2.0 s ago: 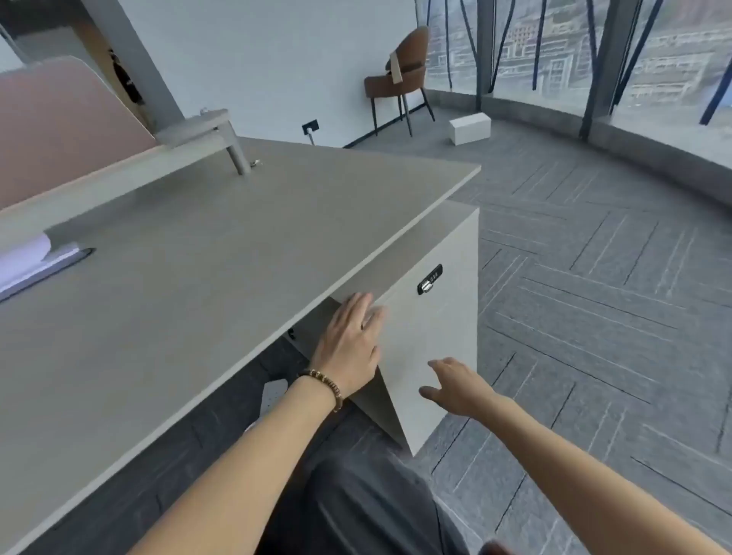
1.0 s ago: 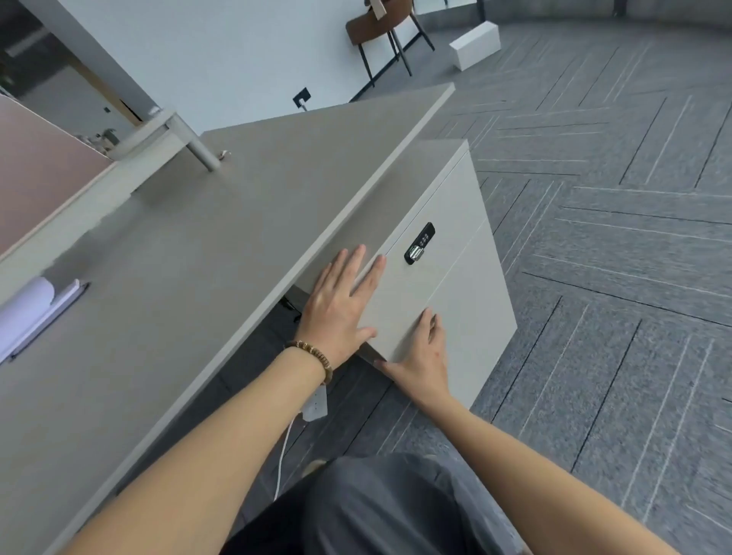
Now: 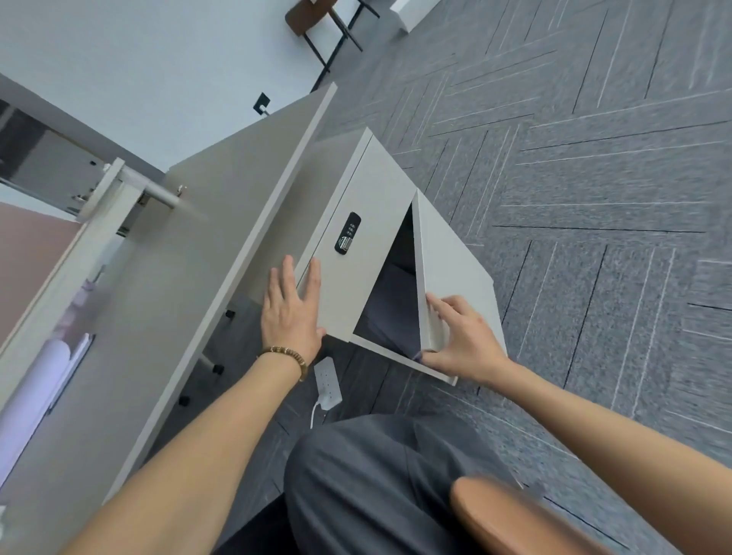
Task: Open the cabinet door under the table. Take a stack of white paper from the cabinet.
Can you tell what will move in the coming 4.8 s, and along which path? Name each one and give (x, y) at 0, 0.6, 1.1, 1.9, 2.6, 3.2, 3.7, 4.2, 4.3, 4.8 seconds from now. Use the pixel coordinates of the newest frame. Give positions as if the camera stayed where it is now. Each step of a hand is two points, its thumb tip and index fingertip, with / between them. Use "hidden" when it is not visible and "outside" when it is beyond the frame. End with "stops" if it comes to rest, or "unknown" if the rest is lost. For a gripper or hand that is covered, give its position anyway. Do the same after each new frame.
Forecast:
grey cabinet door: (455, 286) (516, 267) (510, 230) (450, 227) stops
stack of white paper: (395, 309) (395, 309) (395, 309) (395, 309) (395, 309) (395, 309) (395, 309) (405, 296) stops
left hand: (323, 329)/(312, 258) (327, 329)/(312, 253) (326, 327)/(309, 253) (389, 295)/(383, 279) (418, 310)/(403, 320) (435, 333)/(417, 344) (434, 342)/(418, 352) stops
right hand: (422, 355)/(429, 296) (563, 273)/(543, 244) (515, 205)/(563, 170) (434, 268)/(453, 258) (430, 291)/(444, 287) (443, 309)/(452, 300) (443, 302)/(449, 299) (433, 301)/(443, 298) (434, 299)/(440, 298) (434, 301)/(434, 297)

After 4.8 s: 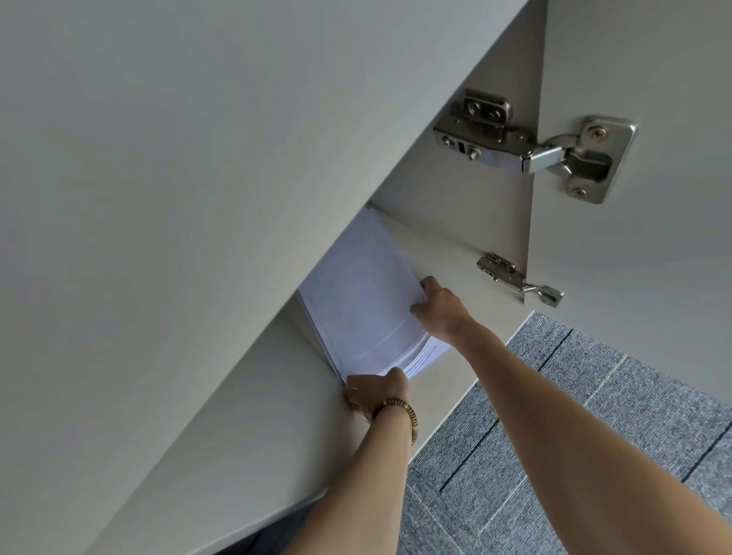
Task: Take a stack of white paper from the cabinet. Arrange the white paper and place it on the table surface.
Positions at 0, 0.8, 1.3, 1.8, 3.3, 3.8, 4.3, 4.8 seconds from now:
stack of white paper: (368, 300) (369, 304) (441, 359) (480, 405) hidden hidden hidden hidden
left hand: (390, 383)/(364, 384) (392, 369)/(360, 375) (407, 372)/(373, 383) (451, 417)/(405, 441) unknown
right hand: (419, 307)/(421, 294) (426, 310)/(426, 300) (497, 370)/(494, 358) (536, 395)/(521, 382) unknown

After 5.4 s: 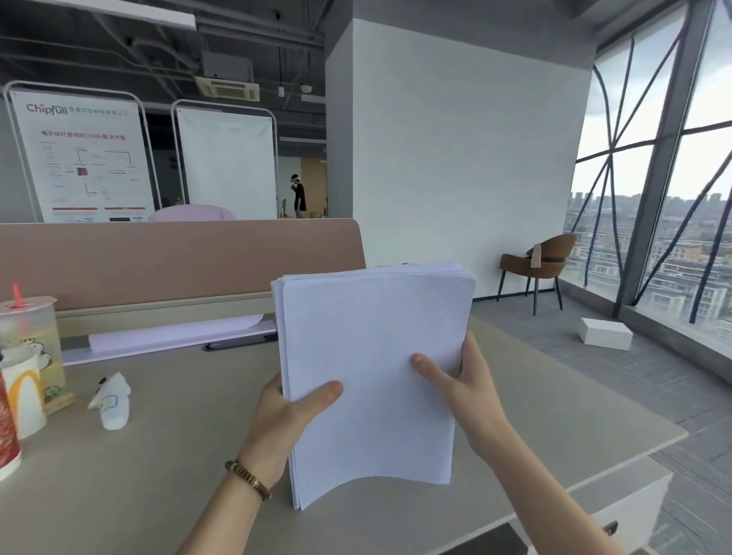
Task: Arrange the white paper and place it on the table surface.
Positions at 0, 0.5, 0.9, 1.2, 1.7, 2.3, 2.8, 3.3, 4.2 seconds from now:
stack of white paper: (373, 380) (376, 372) (374, 373) (375, 374) (380, 371) (373, 362) (417, 380) (464, 363) (470, 345)
left hand: (344, 392)/(336, 370) (352, 392)/(340, 381) (346, 390)/(340, 374) (345, 389)/(340, 372) (353, 396)/(348, 389) (352, 413)/(347, 408) (399, 382)/(398, 390) (431, 361)/(431, 368) (448, 340)/(441, 345)
right hand: (415, 357)/(431, 323) (425, 356)/(433, 336) (427, 306)/(435, 252) (431, 293)/(435, 268) (426, 348)/(419, 339) (414, 385)/(413, 382) (464, 382)/(465, 387) (507, 368)/(501, 360) (508, 338)/(506, 341)

